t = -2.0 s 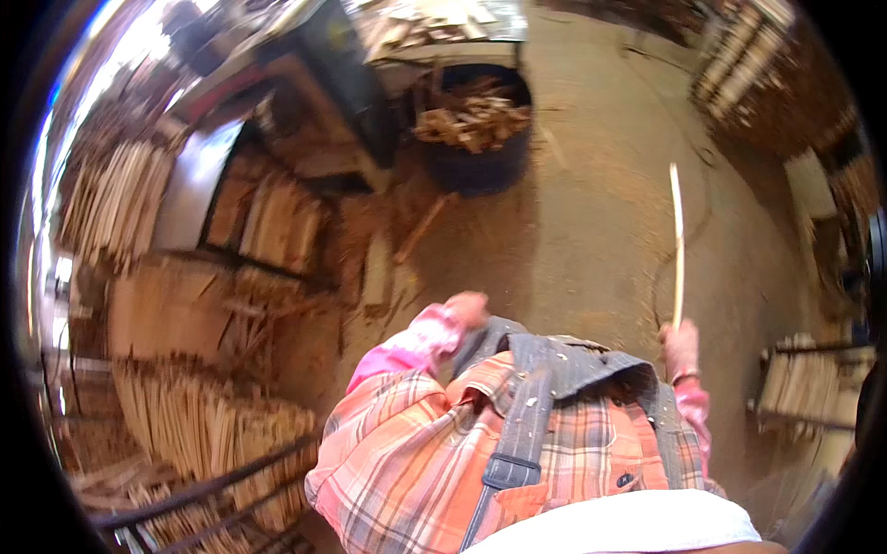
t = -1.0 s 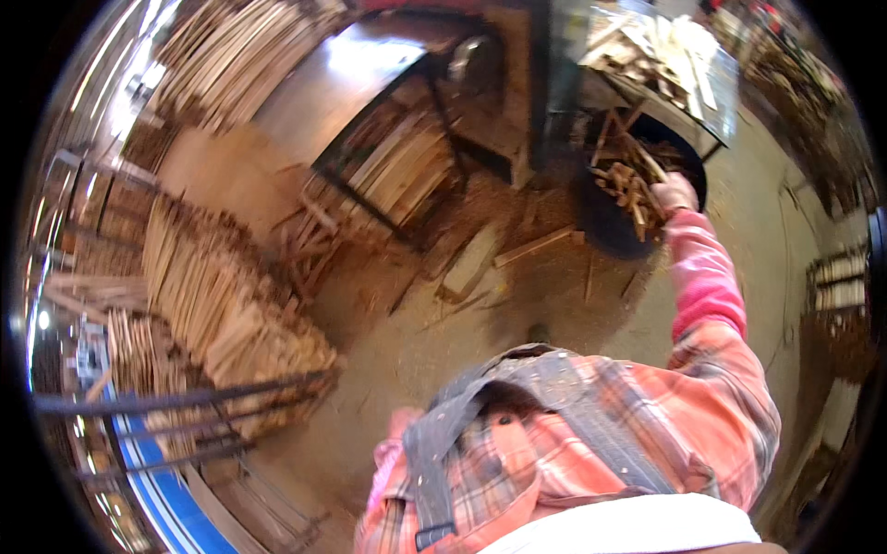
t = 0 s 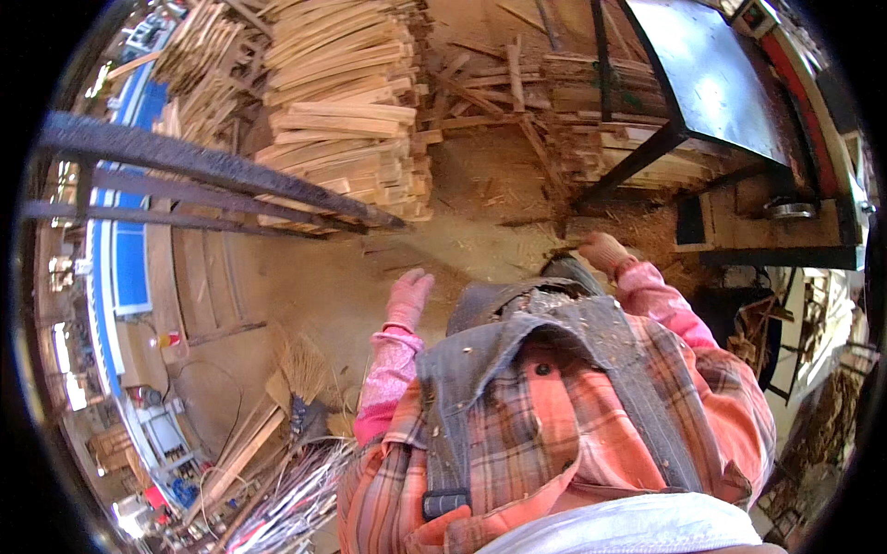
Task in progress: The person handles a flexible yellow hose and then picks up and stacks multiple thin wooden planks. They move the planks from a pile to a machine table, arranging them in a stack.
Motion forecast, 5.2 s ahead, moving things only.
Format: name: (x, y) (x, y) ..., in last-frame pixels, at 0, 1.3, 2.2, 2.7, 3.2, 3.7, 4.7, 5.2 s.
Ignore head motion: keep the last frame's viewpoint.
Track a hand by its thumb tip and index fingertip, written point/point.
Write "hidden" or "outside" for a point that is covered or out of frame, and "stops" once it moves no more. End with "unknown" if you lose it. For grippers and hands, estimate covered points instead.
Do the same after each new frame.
bundle of wooden planks: (344, 132) (328, 116) (332, 78) (329, 73) (322, 72) (316, 86) (329, 80) (321, 84)
left hand: (427, 278)/(423, 274) (376, 152)/(368, 173) (353, 100)/(343, 125) (330, 111)/(338, 114) (313, 111)/(325, 121) (316, 133)/(323, 136) (331, 106)/(336, 115) (324, 128)/(330, 127)
right hand: (580, 252)/(585, 252) (413, 134)/(418, 132) (420, 56)/(415, 52) (387, 48)/(392, 49) (379, 53)/(400, 66) (340, 60)/(351, 78) (336, 67)/(339, 90) (334, 72)/(336, 85)

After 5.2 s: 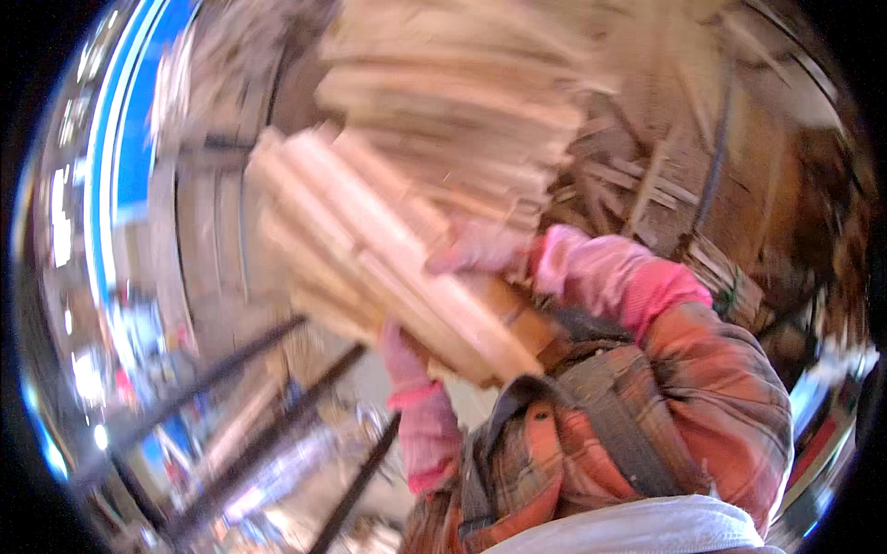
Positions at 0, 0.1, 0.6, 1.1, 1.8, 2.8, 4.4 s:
bundle of wooden planks: (395, 256) (393, 254) (858, 377) (846, 405) (830, 409) stops
bundle of wooden planks: hidden hidden hidden hidden (638, 50) outside outside
left hand: (390, 322)/(398, 311) (397, 329)/(397, 308) (650, 390)/(666, 254) unknown
right hand: (429, 277)/(422, 261) (423, 294)/(407, 267) (749, 485)/(829, 334) unknown

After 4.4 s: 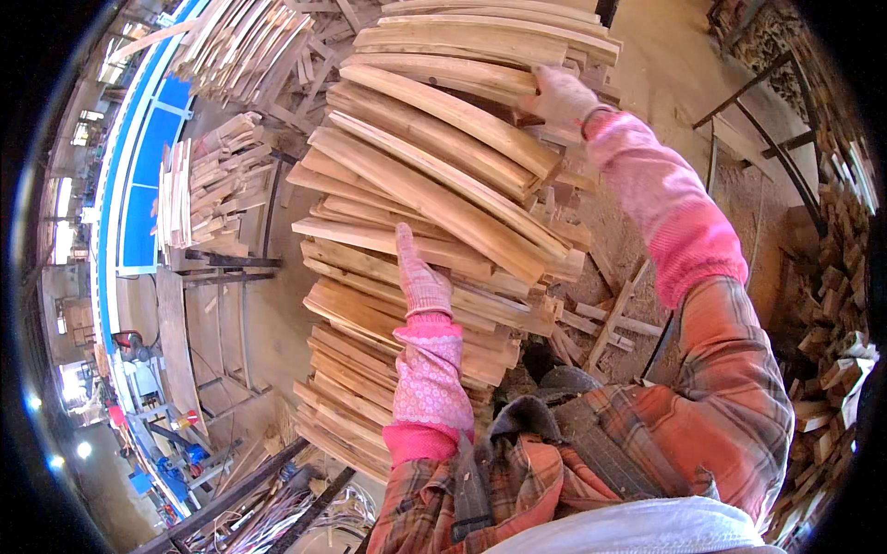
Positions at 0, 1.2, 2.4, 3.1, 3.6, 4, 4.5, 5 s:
bundle of wooden planks: (441, 166) (414, 213) (445, 310) (499, 430) outside outside (741, 553) (741, 553)
left hand: (397, 230)/(411, 225) (368, 265)/(385, 247) (409, 355)/(435, 338) (391, 454)/(395, 418) outside unknown
right hand: (518, 106)/(537, 85) (463, 199)/(489, 191) (501, 328)/(499, 312) (511, 503)/(530, 450) outside outside outside (535, 464)/(559, 429)

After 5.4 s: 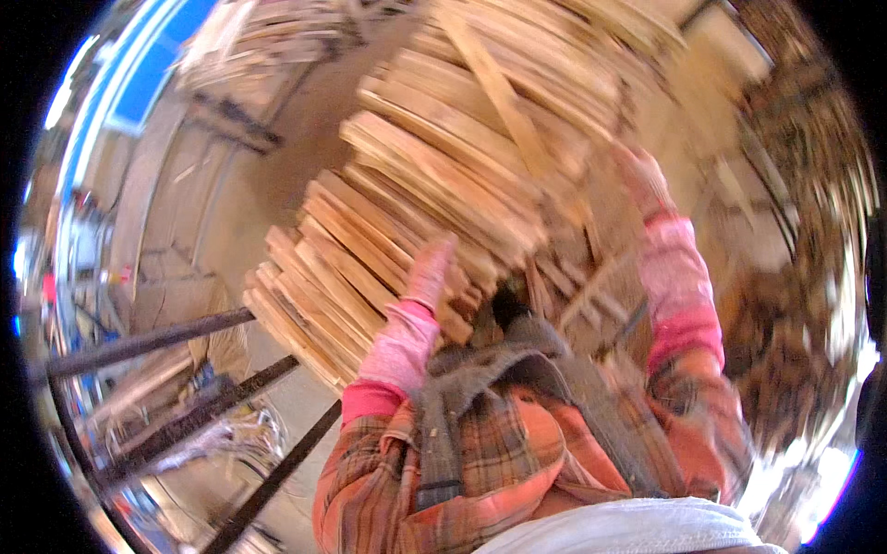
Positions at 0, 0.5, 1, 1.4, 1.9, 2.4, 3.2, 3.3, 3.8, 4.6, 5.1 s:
bundle of wooden planks: (471, 145) (492, 115) (490, 112) (493, 121) (465, 126) (463, 121) (462, 151) (459, 158) (461, 172) (444, 191) (419, 253)
left hand: (454, 245)/(449, 247) (456, 203)/(458, 207) (432, 200)/(441, 194) (444, 180)/(452, 177) (425, 192)/(442, 187) (425, 169)/(442, 164) (407, 205)/(430, 191) (402, 211)/(426, 194) (416, 218)/(433, 211) (394, 241)/(420, 228) unknown
right hand: (610, 152)/(610, 150) (600, 93)/(619, 105) (592, 125)/(610, 141) (573, 112)/(570, 114) (529, 139)/(530, 128) (516, 110)/(509, 117) (507, 166)/(514, 167) (501, 170)/(502, 167) (556, 158)/(570, 142) (502, 198)/(489, 194) (466, 287)/(457, 268)

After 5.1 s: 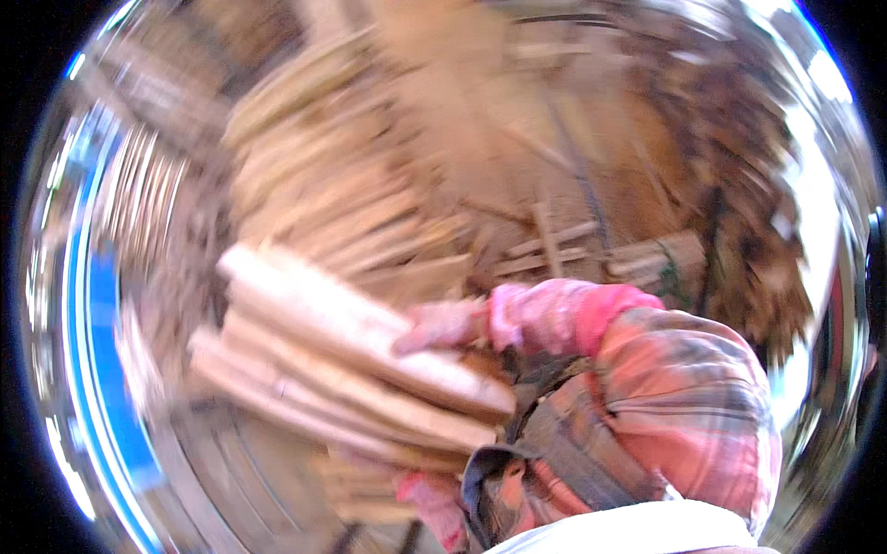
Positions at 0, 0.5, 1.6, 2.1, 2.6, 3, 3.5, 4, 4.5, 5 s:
bundle of wooden planks: (346, 360) (590, 133) (786, 144) hidden hidden hidden hidden hidden hidden hidden
right hand: (397, 348)/(390, 341) (664, 236)/(607, 156) (813, 131)/(816, 112) (799, 112)/(791, 64) (664, 41)/outside unknown

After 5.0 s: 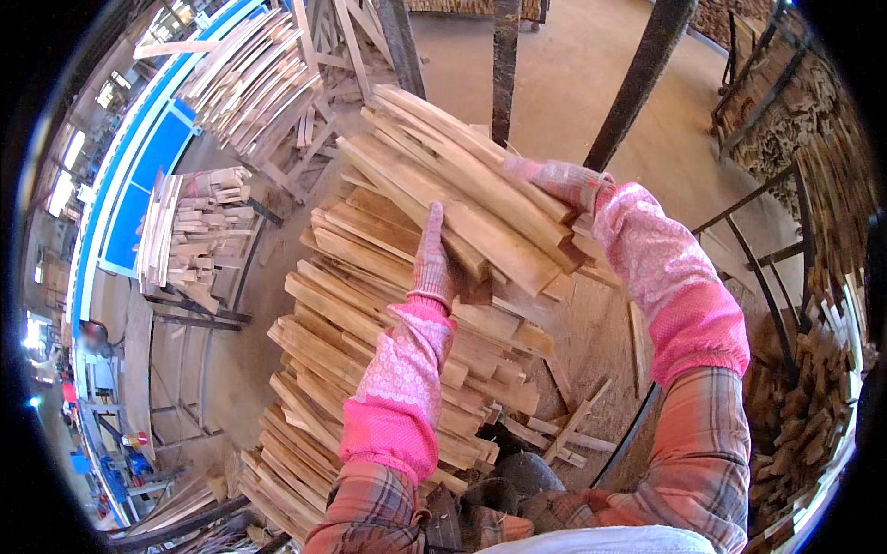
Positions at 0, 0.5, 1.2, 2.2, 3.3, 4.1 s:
bundle of wooden planks: (464, 194) (458, 282) (354, 491) hidden outside hidden
left hand: (431, 211)/(449, 211) (409, 339)/(436, 319) (316, 511)/(337, 487) unknown
right hand: (506, 166)/(499, 193) (521, 330)/(509, 300) outside unknown

